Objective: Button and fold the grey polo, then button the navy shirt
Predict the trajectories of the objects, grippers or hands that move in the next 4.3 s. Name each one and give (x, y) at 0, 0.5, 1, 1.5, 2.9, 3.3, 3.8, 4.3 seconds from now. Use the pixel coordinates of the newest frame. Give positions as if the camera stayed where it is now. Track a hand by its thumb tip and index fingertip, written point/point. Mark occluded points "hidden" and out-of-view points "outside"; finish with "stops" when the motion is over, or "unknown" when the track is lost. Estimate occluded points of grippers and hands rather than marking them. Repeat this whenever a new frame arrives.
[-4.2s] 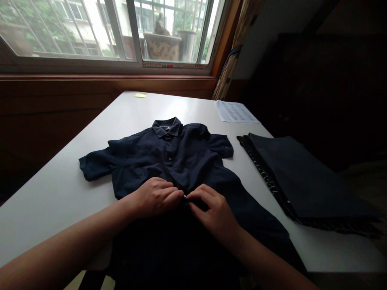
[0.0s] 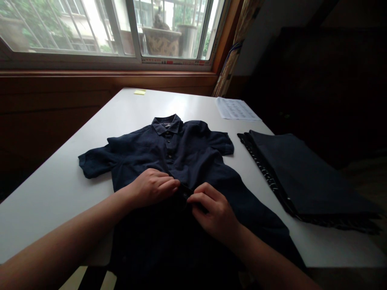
navy short-sleeved button shirt: (184, 186) (184, 186) (183, 186) (183, 186) (181, 188) (180, 183) (179, 177) (178, 178)
left hand: (175, 188)/(176, 187) (173, 183)/(176, 181) (174, 182)/(176, 180) (168, 172)/(168, 172) (162, 165)/(172, 156) (161, 151)/(167, 142) (163, 139)/(168, 133) (163, 139)/(168, 132)
right hand: (196, 203)/(187, 204) (193, 199)/(190, 185) (191, 198)/(185, 192) (190, 201)/(184, 196) (205, 178)/(199, 166) (200, 162)/(195, 151) (198, 149)/(195, 141) (191, 161)/(190, 162)

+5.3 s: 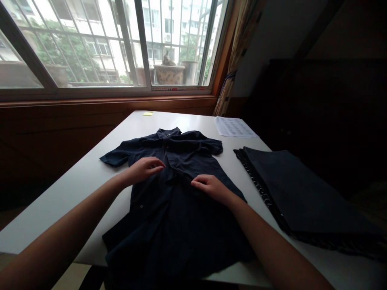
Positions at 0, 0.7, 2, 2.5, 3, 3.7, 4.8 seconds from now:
left hand: (163, 168)/(166, 168) (181, 201)/(187, 201) (180, 187)/(182, 185) (179, 186)/(181, 186) (180, 185)/(181, 186) (179, 192)/(184, 190) (182, 190)/(178, 193)
right hand: (193, 183)/(192, 187) (192, 183)/(193, 187) (190, 185)/(190, 190) (191, 186)/(188, 184) (188, 191)/(183, 189) (189, 186)/(188, 187) (187, 186)/(186, 187)

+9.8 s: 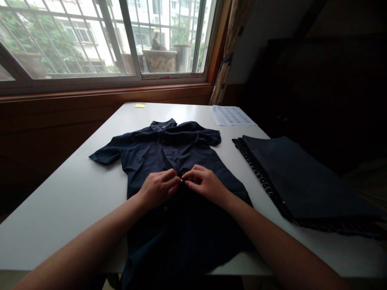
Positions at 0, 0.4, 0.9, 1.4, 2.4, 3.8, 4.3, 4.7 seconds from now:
left hand: (178, 183)/(179, 183) (178, 183)/(178, 183) (178, 182)/(178, 182) (177, 182)/(177, 183) (177, 181)/(179, 181) (177, 185)/(178, 184) (175, 187)/(178, 187) (175, 187)/(171, 189)

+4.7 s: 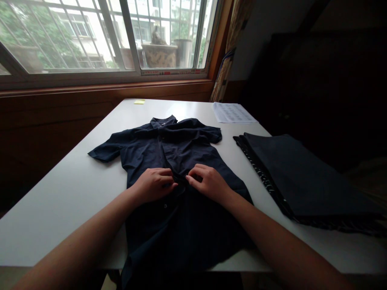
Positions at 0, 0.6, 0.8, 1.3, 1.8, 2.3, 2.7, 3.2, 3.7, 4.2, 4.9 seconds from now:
left hand: (175, 184)/(171, 186) (172, 181)/(178, 177) (173, 179)/(178, 178) (176, 183)/(179, 183) (175, 180)/(178, 180) (175, 179)/(177, 178) (175, 179)/(177, 177) (174, 177)/(176, 176) (168, 170)/(171, 171) (169, 172)/(171, 171) (175, 205)/(180, 210)
right hand: (188, 178)/(190, 180) (187, 187)/(184, 187) (187, 187)/(184, 188) (187, 186)/(185, 186) (187, 182)/(185, 181) (188, 177)/(187, 178) (188, 176)/(188, 177) (196, 165)/(195, 174) (195, 167)/(196, 178) (192, 184)/(193, 187) (193, 177)/(197, 184)

